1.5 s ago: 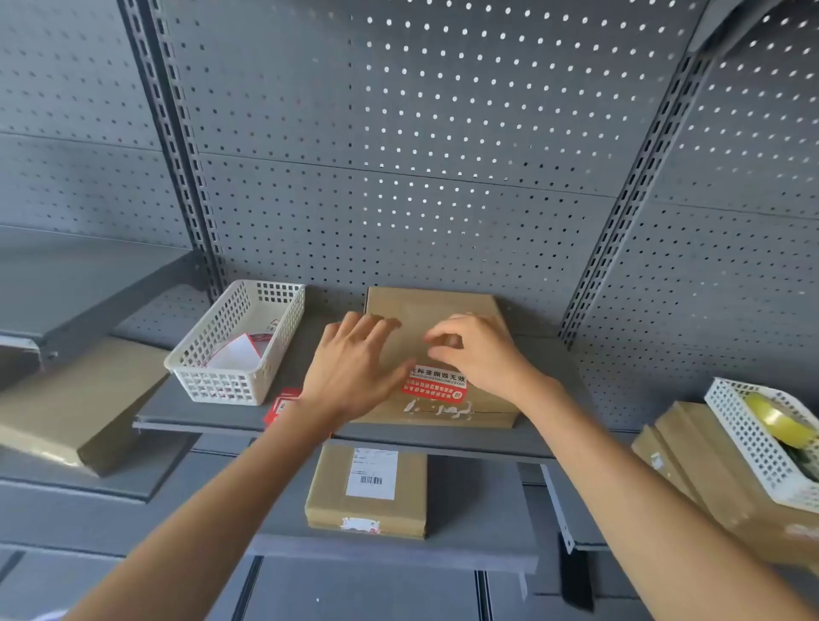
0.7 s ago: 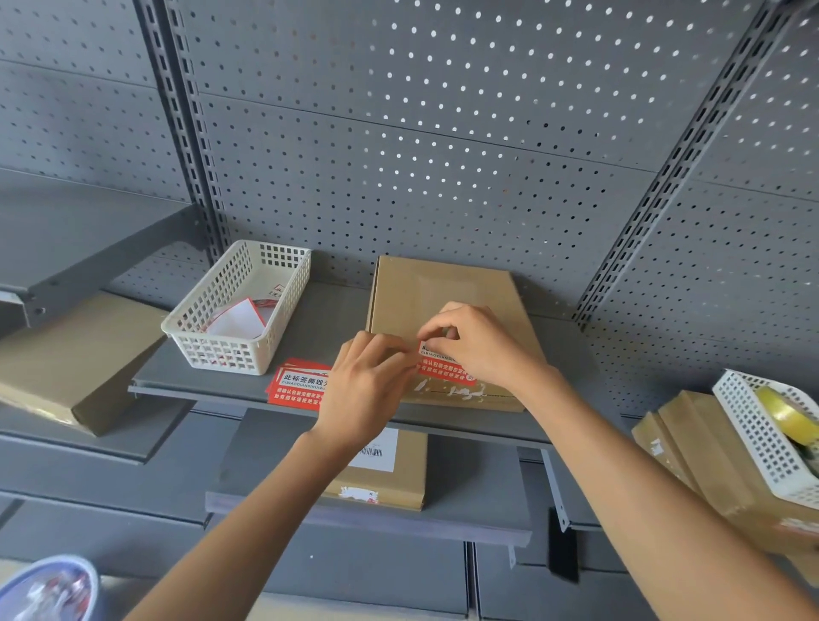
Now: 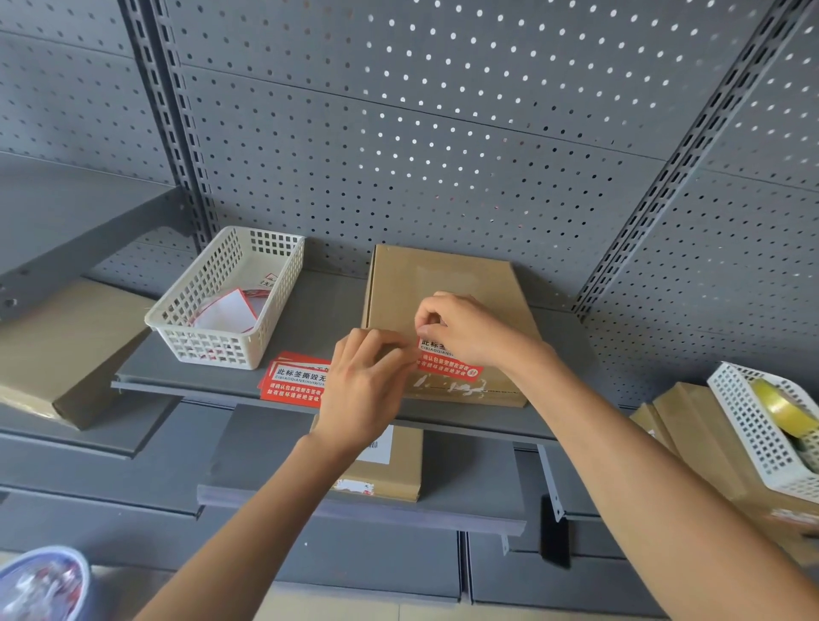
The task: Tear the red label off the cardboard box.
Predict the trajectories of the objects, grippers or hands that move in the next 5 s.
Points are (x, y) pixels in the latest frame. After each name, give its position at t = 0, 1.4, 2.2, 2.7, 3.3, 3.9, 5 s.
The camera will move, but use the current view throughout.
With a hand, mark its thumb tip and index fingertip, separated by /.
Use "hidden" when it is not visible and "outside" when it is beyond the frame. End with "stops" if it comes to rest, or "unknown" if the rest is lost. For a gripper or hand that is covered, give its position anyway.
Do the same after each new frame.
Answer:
left hand: (413, 361)/(410, 353) (424, 327)/(420, 328) (440, 330)/(441, 330) (433, 325)/(438, 332) stops
right hand: (421, 327)/(422, 336) (435, 337)/(440, 341) (452, 337)/(456, 343) (465, 345)/(465, 348) (465, 347)/(469, 344) (475, 352)/(480, 352) (457, 348)/(455, 344)

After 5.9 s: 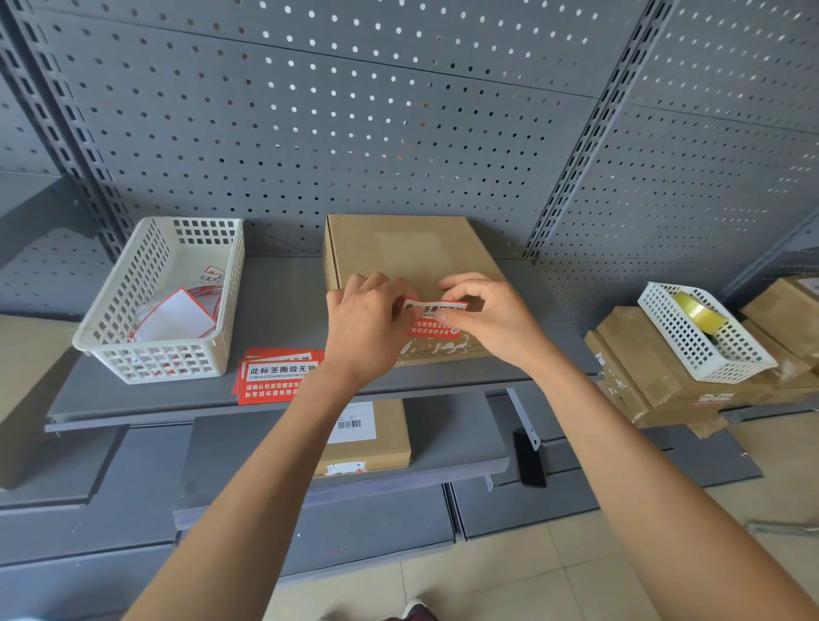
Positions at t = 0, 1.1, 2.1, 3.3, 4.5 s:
left hand: (415, 300)/(414, 303) (418, 304)/(411, 283) (404, 319)/(394, 325) (413, 324)/(398, 329) (420, 324)/(407, 326)

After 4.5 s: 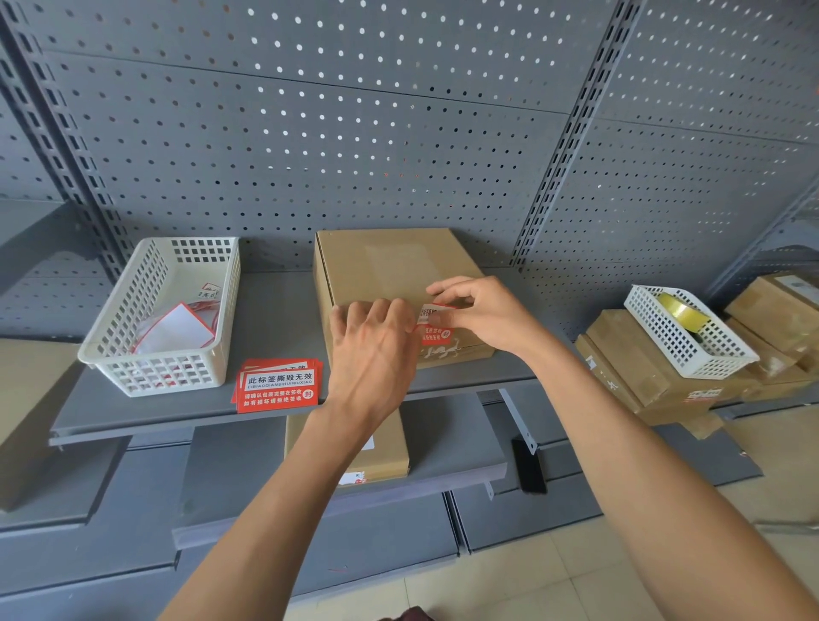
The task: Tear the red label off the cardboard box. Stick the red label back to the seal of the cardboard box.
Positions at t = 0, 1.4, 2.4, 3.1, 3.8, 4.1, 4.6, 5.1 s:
red and white seal label: (433, 328) (437, 319) (450, 348) (439, 347) (431, 351) (425, 348) stops
left hand: (410, 329)/(398, 331) (415, 306)/(403, 319) (416, 353)/(425, 363) (408, 356)/(407, 358) (404, 352)/(402, 353) (400, 348)/(397, 355) (393, 347)/(390, 356) (392, 348)/(389, 363)
right hand: (426, 316)/(428, 309) (451, 321)/(448, 304) (479, 339)/(476, 339) (462, 342)/(464, 345) (456, 346)/(456, 352) (449, 341)/(452, 347) stops

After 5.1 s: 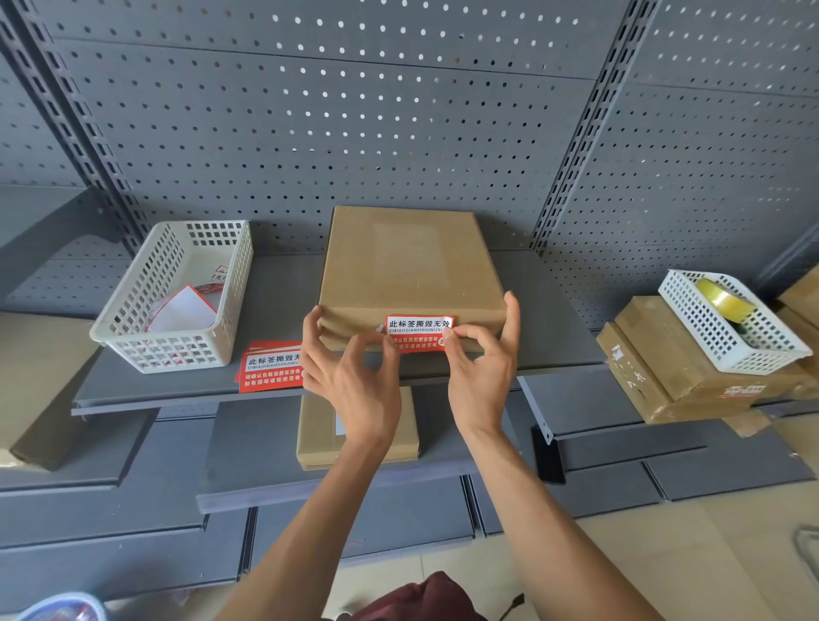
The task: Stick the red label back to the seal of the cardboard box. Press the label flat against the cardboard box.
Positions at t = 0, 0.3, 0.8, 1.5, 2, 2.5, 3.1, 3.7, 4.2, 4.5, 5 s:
red and white seal label: (420, 334) (418, 334) (417, 333) (417, 290) (432, 257) (434, 256) (438, 256) (443, 242) (445, 238) (449, 233) (451, 230)
flat brown cardboard box: (408, 277) (408, 277) (408, 275) (411, 256) (418, 251) (421, 250) (423, 251) (427, 246) (428, 244) stops
left hand: (391, 333)/(388, 348) (390, 335)/(387, 350) (389, 331)/(387, 347) (387, 274)/(363, 276) (422, 236)/(373, 240) (425, 226)/(376, 235) (408, 220)/(378, 232) (413, 209)/(384, 219) (433, 217)/(388, 214) (437, 229)/(392, 211) (420, 227)/(391, 206)
right hand: (445, 331)/(448, 336) (443, 333)/(445, 339) (441, 331)/(446, 338) (446, 284)/(491, 270) (448, 229)/(496, 239) (437, 225)/(491, 238) (471, 226)/(504, 235) (479, 212)/(515, 222) (449, 225)/(503, 223) (457, 227)/(510, 218) (483, 231)/(520, 218)

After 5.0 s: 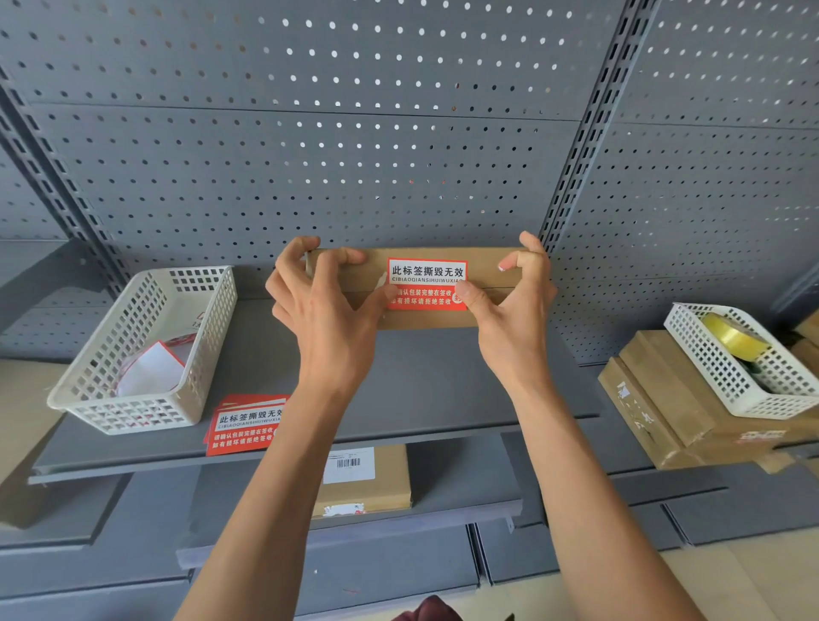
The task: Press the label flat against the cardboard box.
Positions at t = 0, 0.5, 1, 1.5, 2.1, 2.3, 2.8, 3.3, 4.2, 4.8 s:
left hand: (393, 283)/(362, 262) (424, 294)/(361, 261) (400, 295)/(359, 255) (414, 285)/(361, 253) (401, 296)/(356, 252) (392, 282)/(360, 252) (385, 262)/(356, 252) (384, 249)/(357, 263) (382, 269)/(355, 262) (385, 301)/(357, 257)
right hand: (462, 284)/(499, 271) (426, 300)/(486, 267) (448, 297)/(497, 266) (435, 287)/(488, 259) (452, 295)/(494, 259) (466, 282)/(504, 253) (465, 261)/(507, 244) (458, 248)/(507, 242) (461, 265)/(498, 249) (457, 303)/(487, 265)

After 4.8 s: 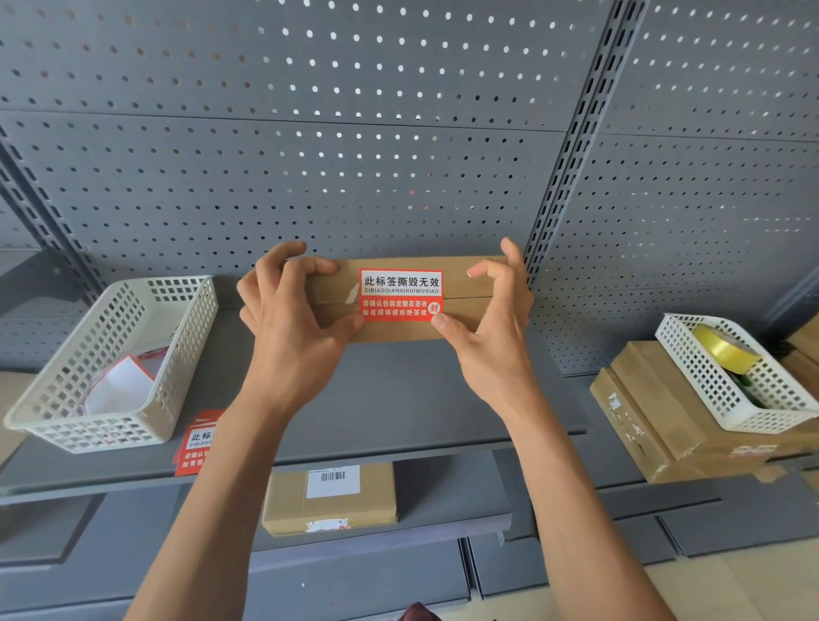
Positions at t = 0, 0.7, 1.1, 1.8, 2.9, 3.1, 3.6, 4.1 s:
red and white seal label: (401, 294) (402, 295) (402, 294) (400, 297) (402, 305) (399, 306) (401, 312) (400, 326)
flat brown cardboard box: (393, 298) (395, 298) (395, 297) (392, 301) (394, 305) (393, 308) (395, 312) (396, 318)
left hand: (362, 315)/(333, 270) (403, 316)/(333, 271) (383, 314)/(331, 266) (390, 291)/(333, 273) (377, 267)/(334, 280) (359, 273)/(334, 281) (359, 290)/(338, 288) (368, 353)/(336, 302)
right hand: (437, 317)/(467, 279) (402, 317)/(463, 276) (429, 316)/(475, 279) (404, 288)/(473, 259) (411, 274)/(496, 237) (439, 275)/(501, 239) (449, 290)/(503, 248) (428, 345)/(507, 263)

